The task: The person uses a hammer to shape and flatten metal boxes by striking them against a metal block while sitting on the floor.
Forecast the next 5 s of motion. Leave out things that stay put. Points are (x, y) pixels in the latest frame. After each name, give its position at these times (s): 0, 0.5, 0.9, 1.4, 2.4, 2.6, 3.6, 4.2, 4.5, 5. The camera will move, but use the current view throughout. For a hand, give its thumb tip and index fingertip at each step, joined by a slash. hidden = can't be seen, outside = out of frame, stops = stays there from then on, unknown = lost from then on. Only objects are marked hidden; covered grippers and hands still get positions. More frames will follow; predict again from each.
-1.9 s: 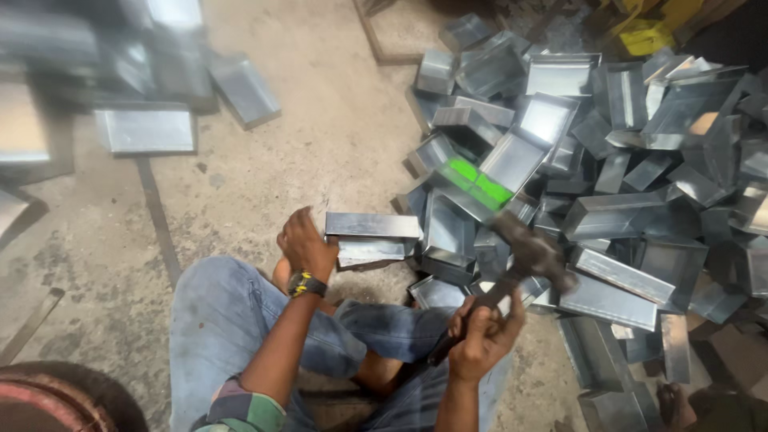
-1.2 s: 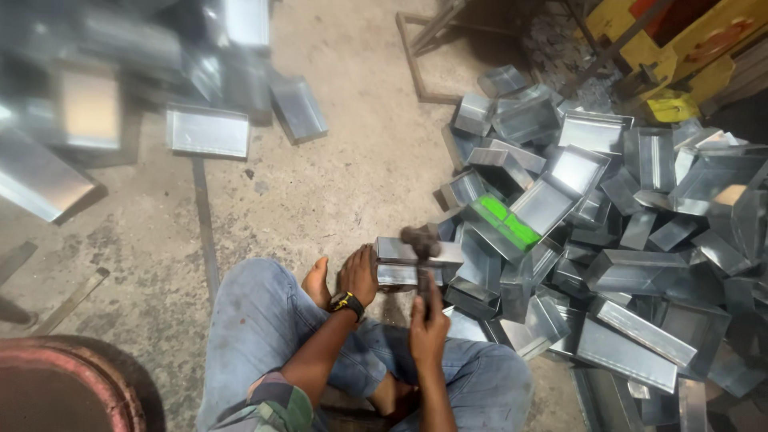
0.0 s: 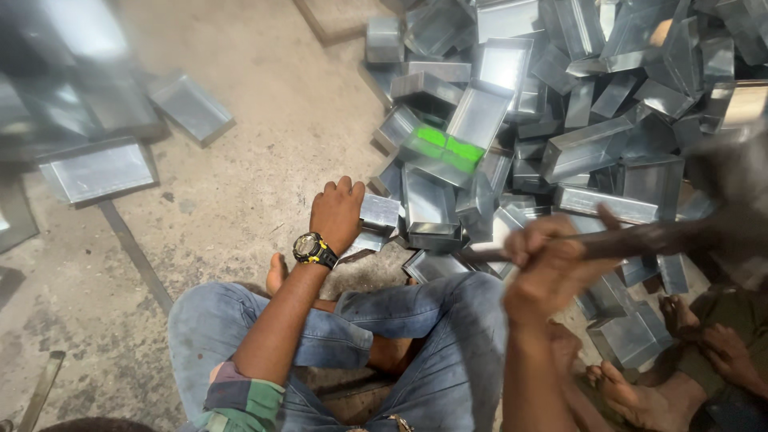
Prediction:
ball-peen hammer: (678, 234) (496, 202) (423, 218) (464, 215) (511, 217) (600, 264) (371, 241) (374, 237) (379, 235) (391, 230)
plain sheet-metal box: (370, 221) (370, 221) (373, 222) (380, 217) (369, 207) (375, 216) (370, 219) (368, 216) (369, 217) (369, 257)
left hand: (352, 210)/(357, 196) (351, 208)/(355, 197) (350, 215)/(356, 197) (346, 229)/(341, 206) (337, 227)/(325, 206) (342, 235)/(333, 217) (340, 236)/(336, 224) (341, 234)/(334, 222) (344, 238)/(335, 222) (343, 248)/(344, 259)
right hand: (565, 252)/(582, 224) (476, 248)/(495, 214) (434, 251)/(445, 218) (463, 259)/(479, 223) (490, 267)/(518, 236) (502, 270)/(547, 234) (389, 289)/(393, 253) (387, 282)/(389, 249) (388, 277)/(395, 246) (395, 275)/(408, 245)

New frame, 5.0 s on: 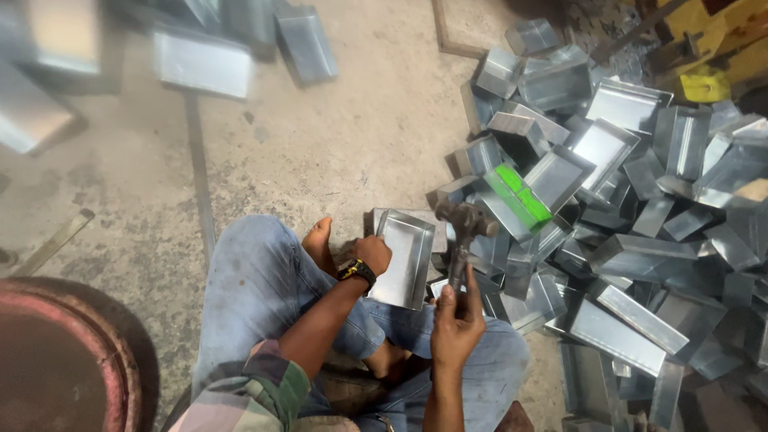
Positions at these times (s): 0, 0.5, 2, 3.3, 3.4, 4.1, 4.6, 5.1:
ball-peen hammer: (461, 248) (431, 237) (445, 234) (546, 294) (549, 302) (568, 289) (501, 250) (500, 285)
plain sheet-metal box: (401, 259) (400, 258) (432, 218) (414, 227) (415, 230) (402, 224) (409, 226) (415, 231)
left hand: (383, 241)/(378, 250) (390, 235)/(381, 250) (397, 224)/(398, 209) (383, 219)/(392, 199) (383, 218)/(392, 197) (380, 213)/(389, 198) (379, 217)/(390, 197) (422, 227)/(429, 222)
right hand: (447, 290)/(470, 269) (422, 281)/(438, 257) (446, 275)/(466, 247) (519, 318)/(552, 304) (518, 322)/(549, 310) (540, 310)/(574, 288) (491, 280)/(511, 251) (483, 309)/(503, 294)

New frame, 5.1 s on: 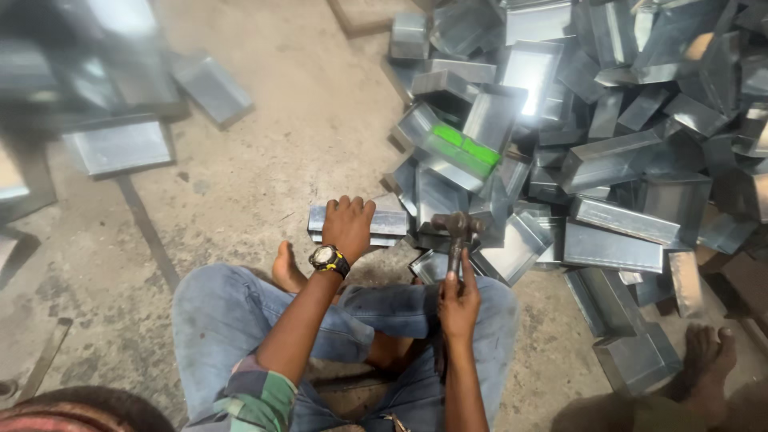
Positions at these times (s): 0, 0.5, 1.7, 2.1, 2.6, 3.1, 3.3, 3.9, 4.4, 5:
ball-peen hammer: (457, 245) (415, 237) (465, 238) (431, 234) (385, 231) (443, 228) (428, 225) (622, 257) (461, 235) (452, 224)
plain sheet-metal box: (358, 224) (356, 222) (387, 223) (381, 219) (379, 217) (379, 218) (377, 217) (372, 218) (373, 212) (384, 212)
left hand: (363, 218)/(368, 210) (362, 217)/(365, 210) (343, 233)/(332, 211) (337, 232)/(324, 210) (338, 234)/(330, 210) (336, 235)/(325, 210) (334, 231)/(326, 212) (362, 209)/(365, 199) (361, 218)/(359, 181) (349, 222)/(346, 209)
right hand: (448, 274)/(464, 252) (418, 267)/(433, 240) (447, 274)/(468, 248) (414, 254)/(431, 231) (386, 264)/(400, 234) (426, 255)/(444, 236) (419, 251)/(434, 231) (527, 256)/(548, 227) (453, 267)/(457, 246) (442, 260)/(434, 253)

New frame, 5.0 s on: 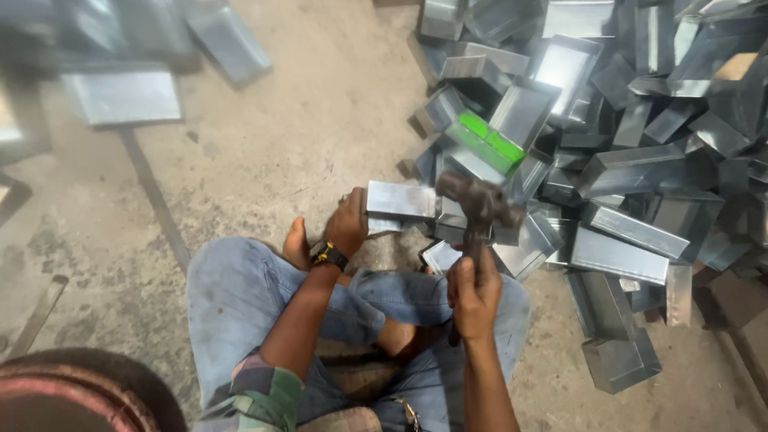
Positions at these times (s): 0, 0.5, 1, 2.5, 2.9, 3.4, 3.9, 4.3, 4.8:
ball-peen hammer: (478, 228) (454, 225) (560, 251) (488, 236) (466, 207) (446, 216) (472, 231) (437, 237) (429, 246)
plain sheet-metal box: (400, 205) (397, 207) (372, 216) (377, 217) (378, 213) (391, 207) (362, 210) (375, 211) (359, 228)
left hand: (363, 212)/(361, 198) (362, 212)/(360, 193) (374, 208)/(378, 203) (368, 203)/(372, 194) (371, 194)/(371, 189) (365, 204)/(365, 172) (361, 206)/(364, 195) (373, 212)/(377, 195) (347, 217)/(337, 226)
right hand: (465, 264)/(455, 255) (458, 256)/(447, 252) (536, 278)/(515, 249) (484, 268)/(476, 247) (456, 241)/(461, 213) (449, 250)/(456, 227) (467, 264)/(473, 247) (437, 267)/(441, 254) (428, 265)/(433, 259)

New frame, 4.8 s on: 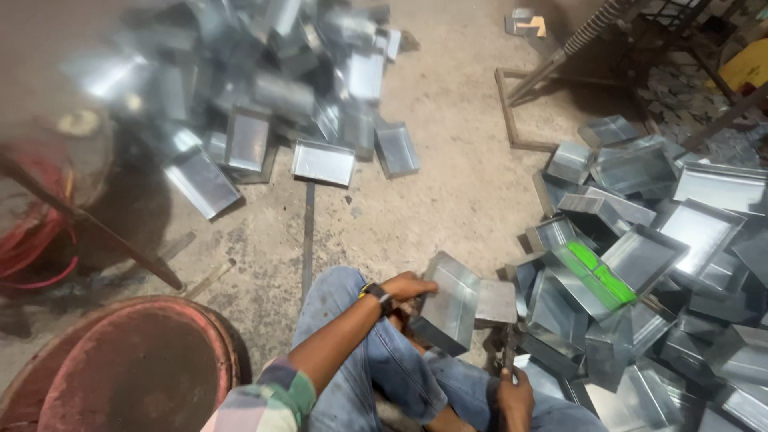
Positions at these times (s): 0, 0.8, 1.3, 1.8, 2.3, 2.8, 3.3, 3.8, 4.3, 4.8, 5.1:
ball-peen hammer: (509, 348) (491, 359) (489, 354) (490, 350) (572, 326) (527, 309) (528, 311) (554, 333) (521, 309) (573, 303) (532, 305)
sheet-metal box with green strip: (590, 278) (590, 278) (576, 276) (485, 267) (472, 283) (469, 284) (470, 291) (454, 279) (470, 286) (474, 294) (468, 297)
left hand: (439, 288)/(428, 296) (427, 251)/(418, 243) (540, 279)/(564, 270) (462, 291)/(474, 286) (480, 279)/(464, 247) (472, 280)/(464, 249) (467, 291)/(459, 267) (469, 303)/(461, 268) (487, 293)/(476, 257) (493, 313)/(481, 286) (483, 307)/(480, 288)
right hand: (504, 366)/(511, 364) (483, 375)/(496, 373) (477, 368)/(491, 368) (486, 367)/(494, 364) (547, 356)/(565, 344) (517, 339)/(532, 328) (520, 328)/(533, 322) (540, 356)/(551, 351) (515, 338)/(528, 326) (543, 333)/(562, 319) (524, 332)/(537, 321)

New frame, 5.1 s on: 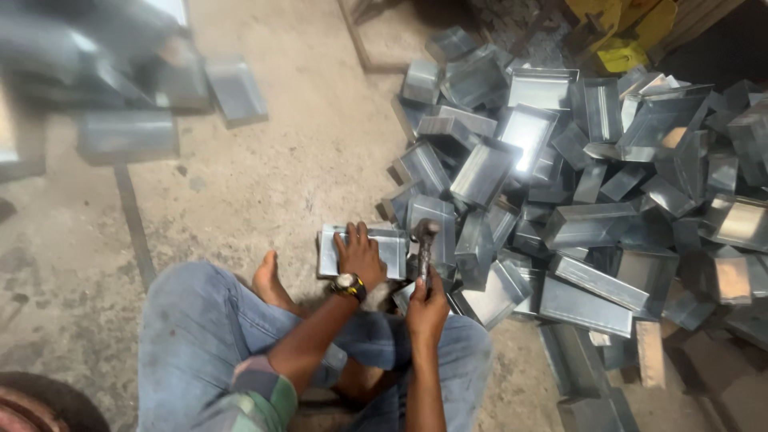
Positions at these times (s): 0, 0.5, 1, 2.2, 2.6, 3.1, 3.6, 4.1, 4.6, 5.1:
ball-peen hammer: (425, 248) (418, 242) (497, 260) (415, 262) (493, 283) (399, 264) (366, 253) (352, 266) (404, 264) (422, 256)
left hand: (379, 258)/(372, 238) (363, 236)/(353, 232) (361, 245)/(366, 232) (363, 246)/(366, 232) (324, 254)/(312, 230) (329, 262)/(319, 236) (331, 263)/(321, 241) (329, 261)/(322, 239) (326, 234)/(324, 218) (342, 235)/(345, 212)
right hand: (420, 278)/(430, 263) (412, 268)/(426, 246) (469, 296)/(486, 279) (419, 289)/(427, 278) (459, 312)/(461, 290) (400, 293)/(409, 288) (365, 302)/(381, 271) (353, 310)/(361, 280) (393, 310)/(413, 280) (414, 296)/(429, 272)

